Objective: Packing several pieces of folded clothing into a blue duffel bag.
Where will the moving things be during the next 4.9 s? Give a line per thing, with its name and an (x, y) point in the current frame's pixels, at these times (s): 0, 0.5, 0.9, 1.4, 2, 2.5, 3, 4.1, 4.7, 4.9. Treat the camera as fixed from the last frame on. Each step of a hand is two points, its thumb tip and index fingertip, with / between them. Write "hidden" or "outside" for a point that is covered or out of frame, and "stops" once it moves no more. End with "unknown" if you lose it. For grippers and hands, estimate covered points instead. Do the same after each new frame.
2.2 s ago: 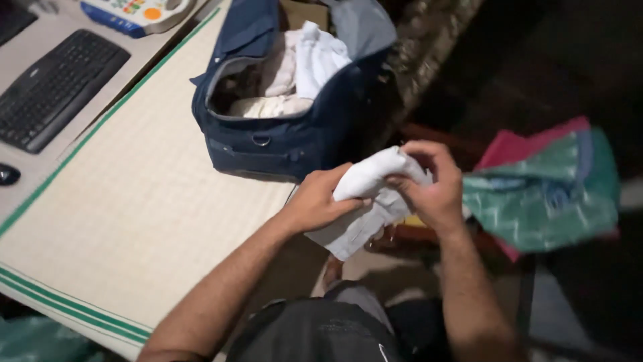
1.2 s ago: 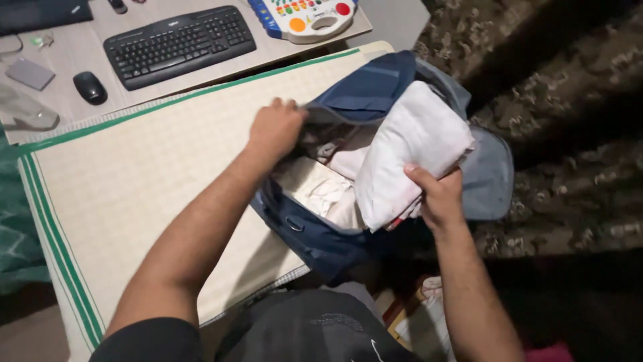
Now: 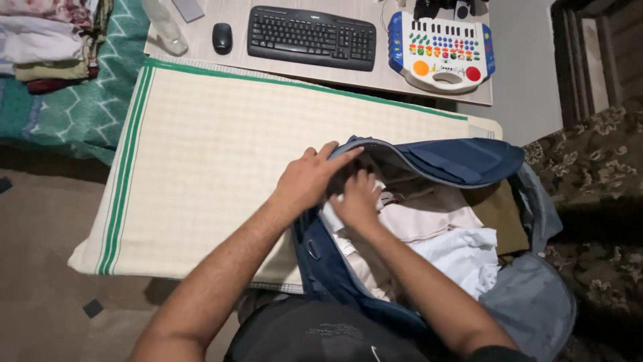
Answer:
blue duffel bag: (422, 226) (425, 231) (434, 235) (426, 221) stops
folded off-white cloth: (347, 196) (372, 200) (374, 204) (332, 204) stops
left hand: (328, 184)/(361, 147) (334, 182)/(368, 156) (335, 190)/(366, 163) (298, 239)/(310, 218) (82, 212)/(84, 190) outside outside outside outside outside
right hand: (334, 195)/(348, 172) (320, 193)/(342, 168) (319, 207)/(337, 182) (335, 233)/(337, 227) (137, 207)/(142, 202) outside outside outside outside outside

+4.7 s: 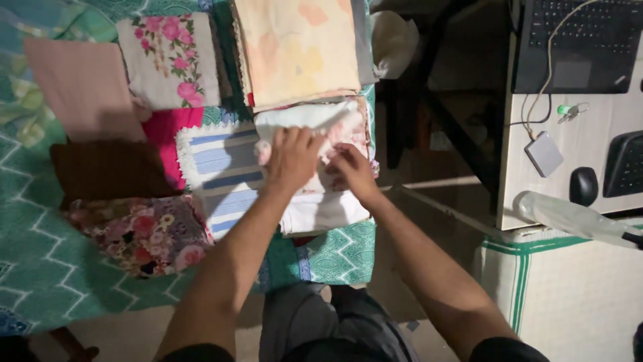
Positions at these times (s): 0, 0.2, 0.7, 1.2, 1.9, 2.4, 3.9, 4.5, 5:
white garment with red floral print: (321, 149) (318, 163) (356, 209) (432, 344) outside outside outside outside outside
left hand: (312, 151)/(317, 137) (328, 184)/(331, 173) (340, 197)/(335, 182) (435, 287)/(461, 302) outside outside outside outside outside
right hand: (333, 161)/(333, 149) (332, 160)/(333, 156) (375, 213)/(375, 212) outside outside outside outside outside outside

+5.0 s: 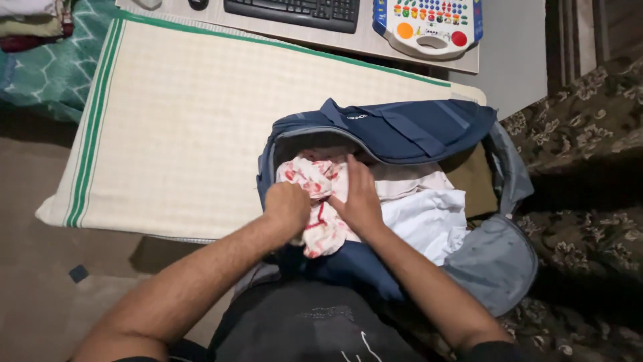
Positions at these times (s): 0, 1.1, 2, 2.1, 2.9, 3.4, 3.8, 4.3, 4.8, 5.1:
white garment with red floral print: (316, 199) (327, 196) (273, 198) stops
left hand: (300, 203)/(297, 205) (310, 222)/(300, 196) (105, 218)/(102, 204) (37, 218)/(31, 205) outside outside outside outside outside outside
right hand: (327, 199)/(350, 159) (305, 225)/(296, 199) (158, 194)/(156, 185) (92, 196)/(92, 187) outside outside outside outside outside outside

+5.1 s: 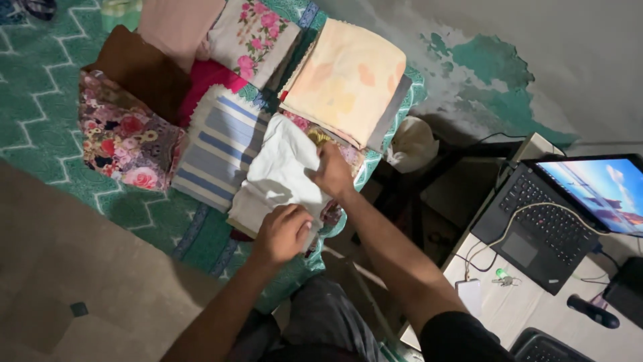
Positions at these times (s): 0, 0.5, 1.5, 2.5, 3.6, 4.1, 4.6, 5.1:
pale mint-white garment: (286, 166) (306, 163) outside outside outside outside outside outside
left hand: (307, 224)/(307, 221) (285, 204)/(286, 196) (264, 317)/(287, 327) outside outside outside outside outside
right hand: (305, 172)/(319, 152) (306, 193)/(314, 170) outside outside outside outside outside outside

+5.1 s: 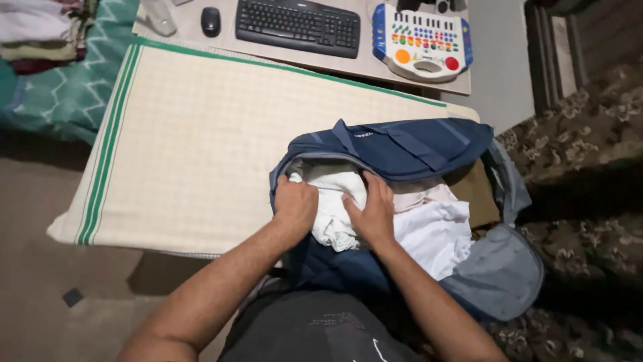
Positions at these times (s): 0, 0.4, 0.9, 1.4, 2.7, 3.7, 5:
pale mint-white garment: (334, 204) (331, 200) (335, 208) (342, 216) (268, 229) stops
left hand: (306, 198)/(306, 203) (317, 235)/(309, 228) (318, 240)/(311, 238) (326, 222)/(332, 195) (182, 253)/(178, 241) outside outside
right hand: (347, 196)/(363, 173) (321, 233)/(305, 186) (315, 241)/(305, 197) (320, 240)/(322, 198) (195, 230)/(199, 220) outside outside

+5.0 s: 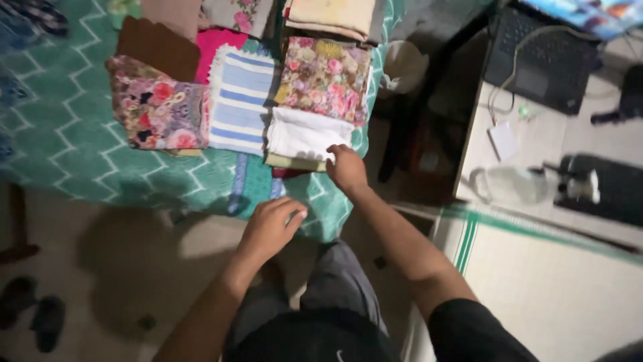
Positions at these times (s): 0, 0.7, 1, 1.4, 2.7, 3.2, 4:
small folded white cloth: (306, 136) (285, 151) (296, 154) (334, 170) outside outside outside
left hand: (303, 215)/(301, 213) (323, 161)/(321, 160) (317, 166)/(311, 157) (321, 153)/(321, 147) outside outside outside
right hand: (329, 164)/(328, 154) (305, 149)/(306, 132) (308, 147)/(308, 138) (344, 174)/(349, 154) outside outside outside

